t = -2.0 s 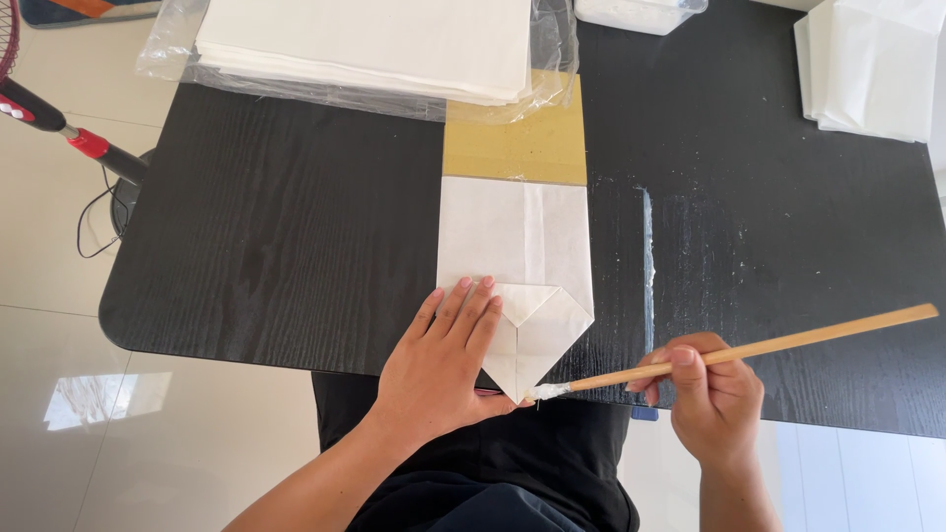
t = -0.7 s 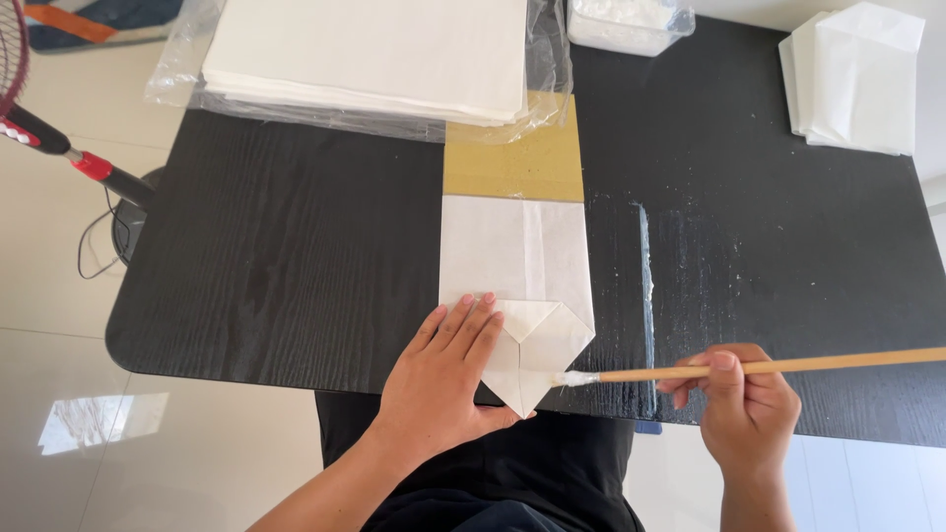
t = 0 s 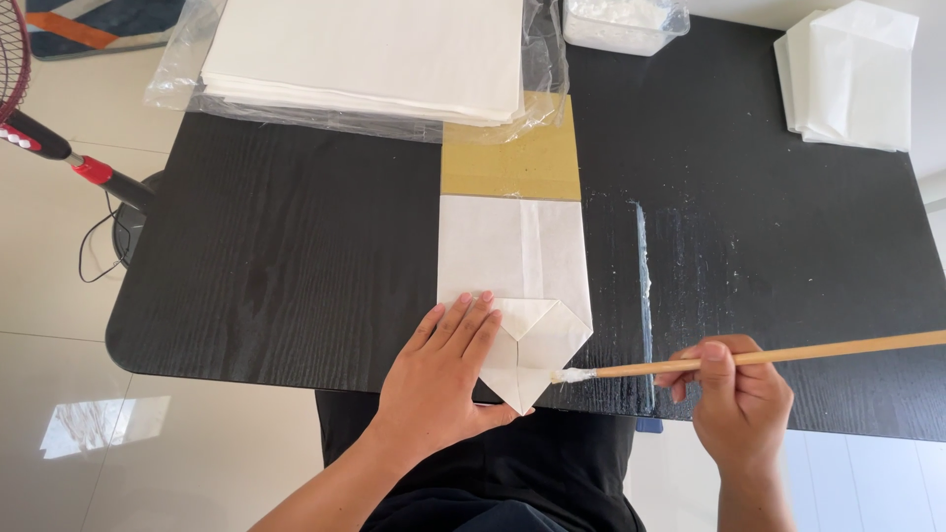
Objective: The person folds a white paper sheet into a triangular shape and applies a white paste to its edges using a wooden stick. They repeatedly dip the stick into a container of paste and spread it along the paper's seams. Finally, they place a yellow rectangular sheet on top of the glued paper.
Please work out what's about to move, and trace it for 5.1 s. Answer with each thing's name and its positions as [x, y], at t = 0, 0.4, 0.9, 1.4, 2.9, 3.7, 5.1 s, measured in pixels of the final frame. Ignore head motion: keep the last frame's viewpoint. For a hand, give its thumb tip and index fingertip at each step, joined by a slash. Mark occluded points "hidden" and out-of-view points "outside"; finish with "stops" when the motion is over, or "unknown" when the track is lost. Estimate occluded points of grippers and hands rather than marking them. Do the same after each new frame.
wooden glue brush: [754, 358] [690, 330] [731, 346] [734, 342] [711, 354] [803, 258] [688, 37]
left hand: [519, 411]/[496, 313] [523, 409]/[493, 311] [521, 411]/[493, 312] [525, 412]/[492, 312] [527, 415]/[493, 313] [511, 396]/[497, 310] [506, 340]/[508, 344]
right hand: [711, 343]/[684, 369] [635, 327]/[609, 354] [661, 336]/[634, 359] [673, 336]/[644, 367] [658, 348]/[631, 383] [841, 255]/[801, 246] [664, 76]/[741, 37]

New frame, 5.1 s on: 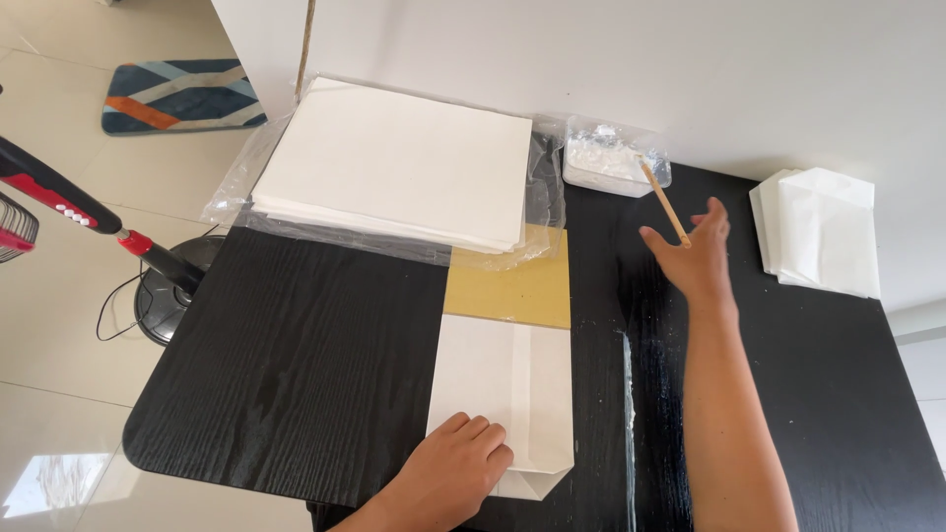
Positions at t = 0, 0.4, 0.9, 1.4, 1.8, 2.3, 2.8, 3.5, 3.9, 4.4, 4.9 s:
folded white paper bag: [503, 402] [479, 440] [475, 481] [466, 490] outside outside outside outside outside [404, 482] [392, 478]
yellow cardboard template: [508, 285] [502, 312] [516, 326] [497, 372] [481, 429] [485, 427] [486, 423] [484, 423] [485, 421] [510, 378] [492, 387]
left hand: [493, 462]/[495, 465] [465, 510]/[457, 508] outside/[480, 521] outside outside/[394, 500] [442, 519]/[429, 438] outside/[434, 428] outside/[416, 460] outside [405, 489]/[401, 497] [396, 501]/[396, 529]
right hand: [645, 229]/[711, 201] [576, 295]/[594, 264] [526, 325]/[558, 295] [542, 446]/[537, 432] outside/[493, 511] [496, 526]/[500, 490] [490, 516]/[498, 473] [487, 392]/[516, 344] [490, 388]/[531, 338] [592, 317]/[619, 355] [563, 309]/[599, 352]

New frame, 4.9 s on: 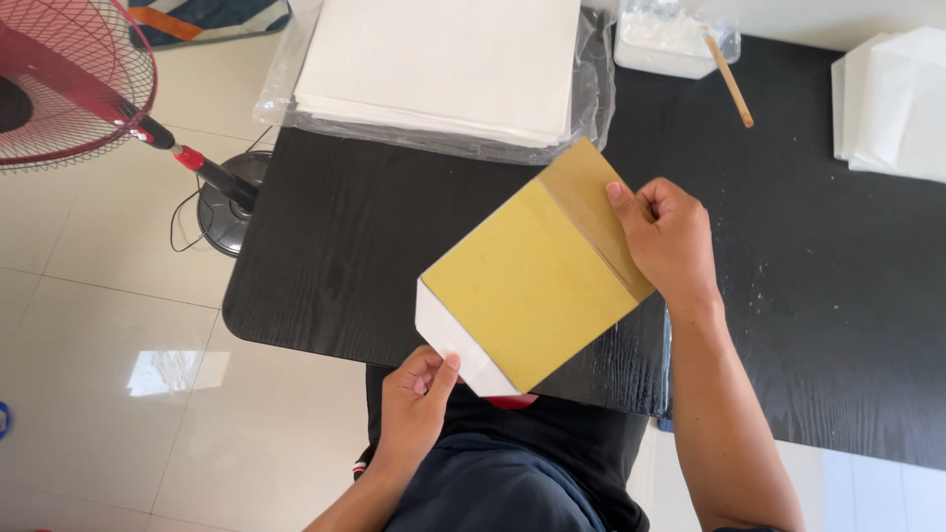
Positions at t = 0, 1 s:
folded white paper bag: [452, 340] [357, 363]
yellow cardboard template: [538, 270] [568, 245]
left hand: [457, 357]/[458, 379] [274, 389]/[279, 385]
right hand: [614, 186]/[648, 227] [602, 125]/[641, 160]

